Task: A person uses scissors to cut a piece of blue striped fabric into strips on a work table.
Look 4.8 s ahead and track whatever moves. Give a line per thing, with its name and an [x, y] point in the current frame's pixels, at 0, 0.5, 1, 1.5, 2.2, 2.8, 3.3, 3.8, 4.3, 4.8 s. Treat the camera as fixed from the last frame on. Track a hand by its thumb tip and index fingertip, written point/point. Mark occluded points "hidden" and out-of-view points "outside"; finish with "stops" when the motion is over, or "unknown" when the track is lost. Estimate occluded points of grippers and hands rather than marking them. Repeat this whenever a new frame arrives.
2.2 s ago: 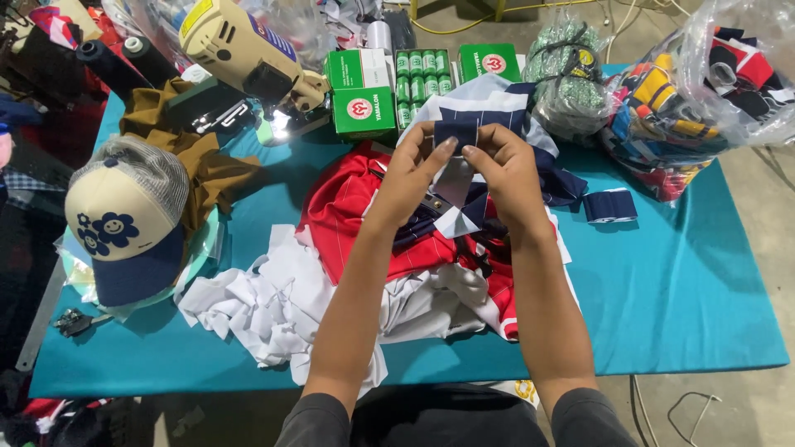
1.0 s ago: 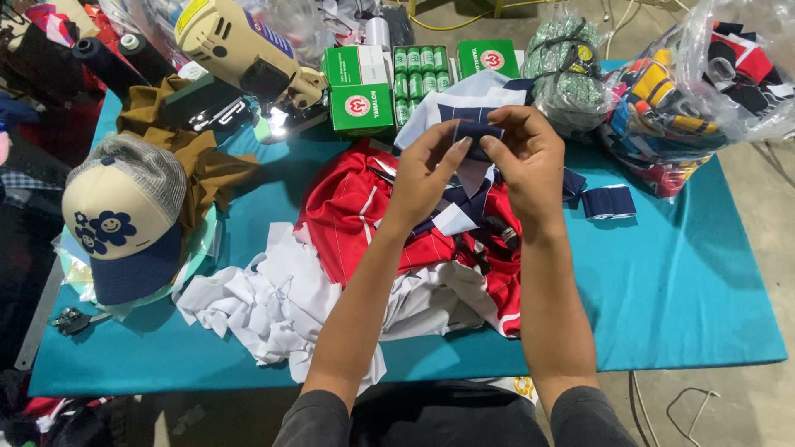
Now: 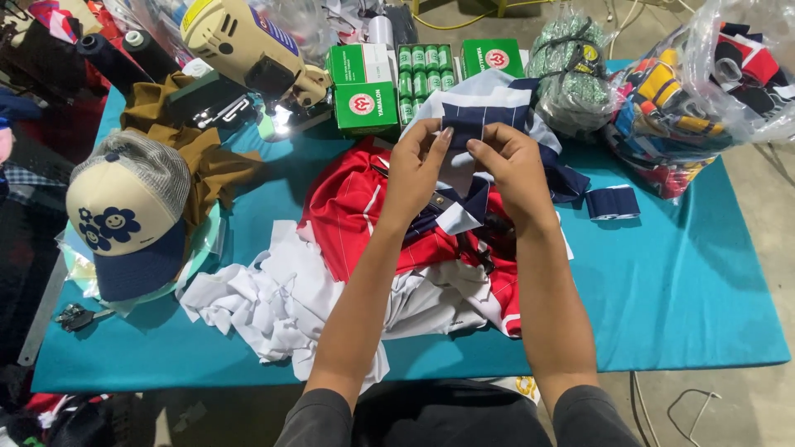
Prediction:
left hand: [445, 134]/[451, 125] [438, 147]/[460, 130] [445, 130]/[453, 128] [438, 130]/[455, 124] [443, 149]/[453, 131] [454, 146]/[458, 133] [462, 141]/[463, 131] [458, 137]/[461, 139] [462, 144]/[461, 138] [449, 149]/[455, 133]
right hand: [466, 142]/[464, 137] [494, 134]/[478, 122] [476, 152]/[510, 81] [458, 165]/[488, 85] [477, 144]/[465, 132] [479, 139]/[478, 117] [472, 142]/[469, 141] [467, 146]/[462, 149] [468, 148]/[463, 150] [470, 154]/[468, 139]

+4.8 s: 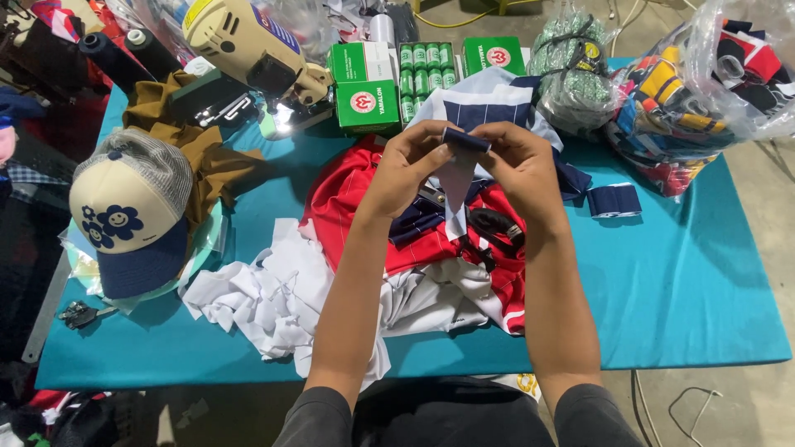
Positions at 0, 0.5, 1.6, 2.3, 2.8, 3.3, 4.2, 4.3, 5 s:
navy striped fabric strip roll: [466, 142] [465, 146] [452, 135] [465, 145] [480, 128] [484, 127] [467, 128] [469, 131] [466, 144]
left hand: [451, 147]/[456, 130] [463, 154]/[466, 130] [443, 127]/[452, 123] [443, 163]/[459, 144] [476, 153]/[460, 89] [482, 152]/[466, 89] [449, 136]/[453, 121] [452, 138]/[456, 119] [463, 142]/[464, 140]
right hand: [471, 152]/[469, 137] [471, 149]/[478, 126] [463, 151]/[480, 92] [488, 137]/[473, 125] [489, 131]/[497, 112] [493, 131]/[500, 112] [480, 142]/[477, 123] [483, 140]/[481, 125] [475, 152]/[477, 124]

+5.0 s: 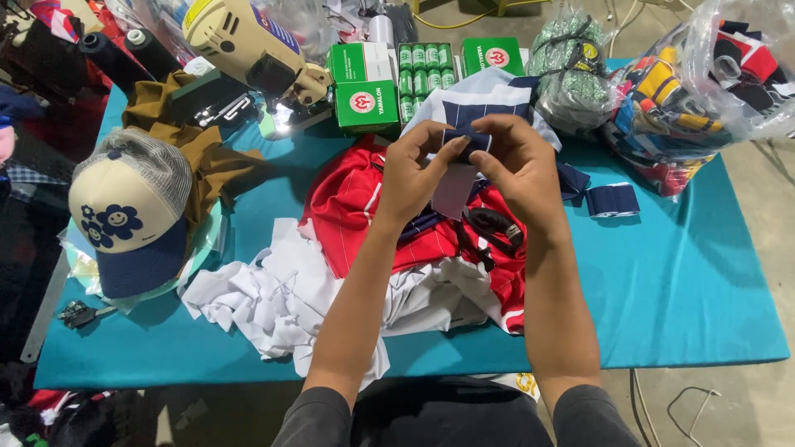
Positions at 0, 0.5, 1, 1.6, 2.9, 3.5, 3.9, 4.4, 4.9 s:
navy striped fabric strip roll: [466, 143] [458, 137] [457, 137] [458, 143] [454, 132] [476, 139] [473, 139] [464, 125] [458, 124]
left hand: [463, 141]/[464, 139] [454, 132]/[455, 130] [451, 130]/[452, 126] [449, 139]/[452, 125] [448, 129]/[462, 125] [465, 148]/[482, 123] [446, 162]/[465, 111] [457, 118]/[463, 116] [448, 116]/[462, 110]
right hand: [475, 152]/[477, 123] [481, 142]/[489, 96] [466, 147]/[460, 135] [492, 142]/[476, 117] [460, 148]/[458, 126] [487, 138]/[489, 124] [489, 140]/[495, 119] [485, 160]/[507, 79] [480, 138]/[482, 96]

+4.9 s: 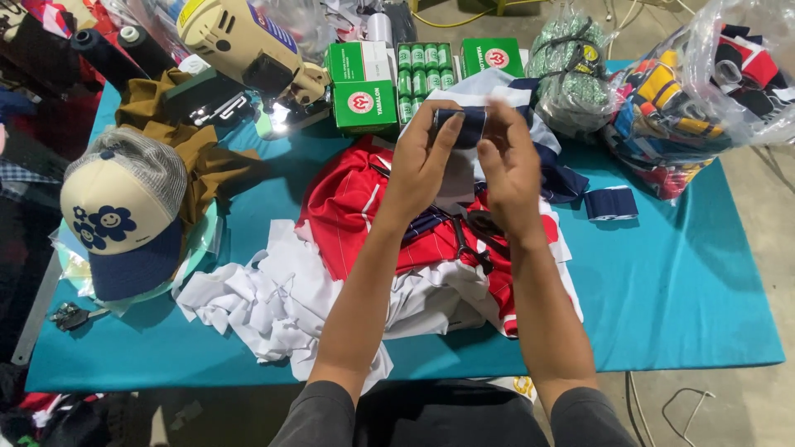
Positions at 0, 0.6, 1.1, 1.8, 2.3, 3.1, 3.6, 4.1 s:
navy striped fabric strip roll: [460, 128] [468, 143] [472, 138] [471, 130] [469, 144] [480, 130] [477, 130] [471, 143]
left hand: [449, 120]/[464, 114] [454, 129]/[463, 129] [467, 141]/[465, 123] [464, 130]/[472, 123] [461, 136]/[470, 123] [475, 134]/[460, 83] [459, 133]/[466, 118] [466, 140]/[467, 122]
right hand: [482, 143]/[484, 100] [482, 142]/[470, 133] [489, 138]/[484, 128] [483, 144]/[478, 120] [501, 138]/[485, 111] [495, 131]/[490, 125] [494, 137]/[487, 123] [505, 143]/[488, 122]

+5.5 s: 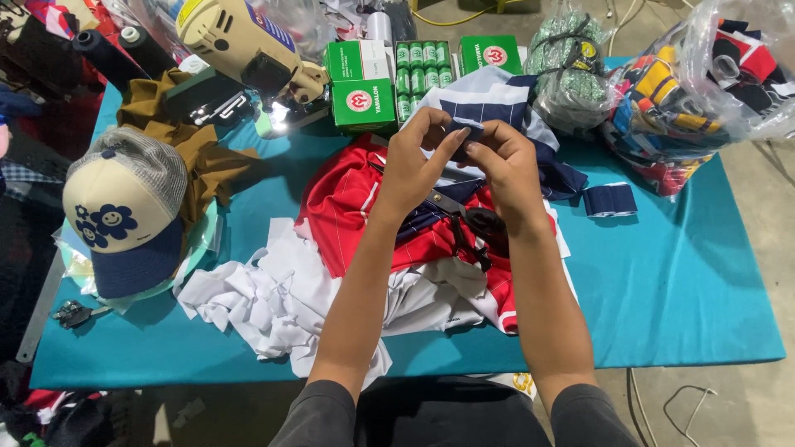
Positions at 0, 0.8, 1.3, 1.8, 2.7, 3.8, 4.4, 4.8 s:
navy striped fabric strip roll: [465, 132] [571, 162] [626, 197] [612, 199] [613, 199] [607, 200] [597, 201] [591, 195]
left hand: [459, 132]/[453, 127] [455, 133]/[453, 132] [459, 141]/[457, 146] stops
right hand: [466, 145]/[465, 136] [579, 161]/[579, 149] [640, 193]/[638, 189] [629, 194]/[636, 185] [634, 187]/[637, 174] [601, 204]/[617, 191] [597, 200]/[598, 192] [590, 184]/[597, 178]

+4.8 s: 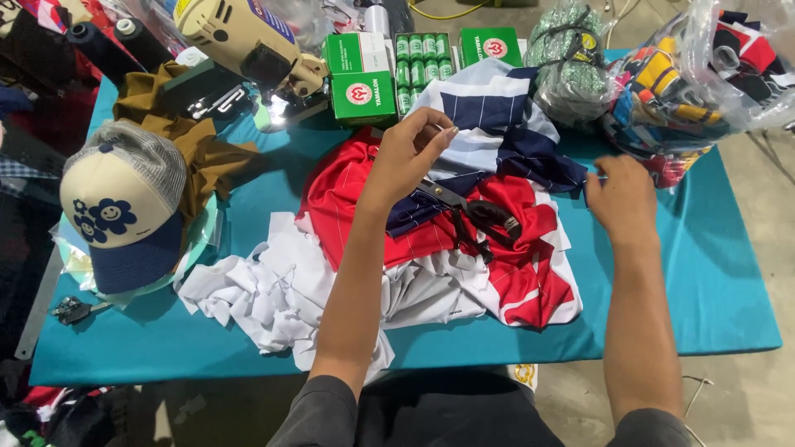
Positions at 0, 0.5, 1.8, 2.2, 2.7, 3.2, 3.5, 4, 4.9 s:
navy striped fabric strip roll: [590, 185] [615, 188] stops
black-handled scissors: [461, 205] [461, 205] [465, 162] [542, 150] [543, 156] [532, 159] [546, 197] stops
large navy pinstriped fabric: [489, 130] [475, 123] [485, 123] [465, 123] [375, 133] [407, 149] [442, 205] [454, 156] [438, 202]
left hand: [452, 131]/[452, 135] [410, 204]/[411, 192] [447, 195]/[425, 145] [423, 151]/[421, 128] [337, 106]/[341, 105] [410, 137]/[410, 135] [419, 137]/[418, 158] [351, 100]/[353, 83] [478, 182]/[457, 103]
right hand: [589, 174]/[596, 168] [472, 177]/[477, 147] [463, 184]/[480, 178] [525, 158]/[544, 159] [529, 175]/[545, 178] [493, 142]/[508, 123] [434, 174]/[421, 160] [578, 131]/[587, 93] [494, 147]/[497, 139]

